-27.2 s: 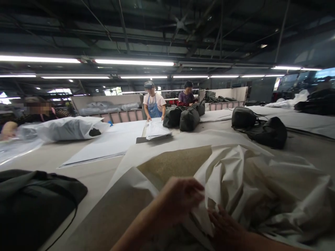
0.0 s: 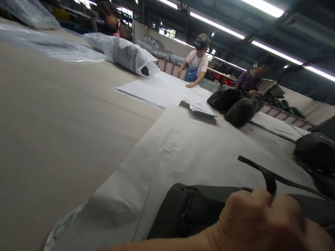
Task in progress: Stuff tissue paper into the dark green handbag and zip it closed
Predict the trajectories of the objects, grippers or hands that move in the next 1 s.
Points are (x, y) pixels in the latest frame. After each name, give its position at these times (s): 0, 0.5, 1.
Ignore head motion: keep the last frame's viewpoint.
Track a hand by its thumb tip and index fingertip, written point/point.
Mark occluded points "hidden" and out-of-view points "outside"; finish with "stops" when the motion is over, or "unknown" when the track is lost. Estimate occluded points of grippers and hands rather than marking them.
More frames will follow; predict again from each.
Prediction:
dark green handbag: (230, 216) outside outside
left hand: (321, 230)/(297, 241) (295, 219)/(286, 217) (244, 208)/(231, 185)

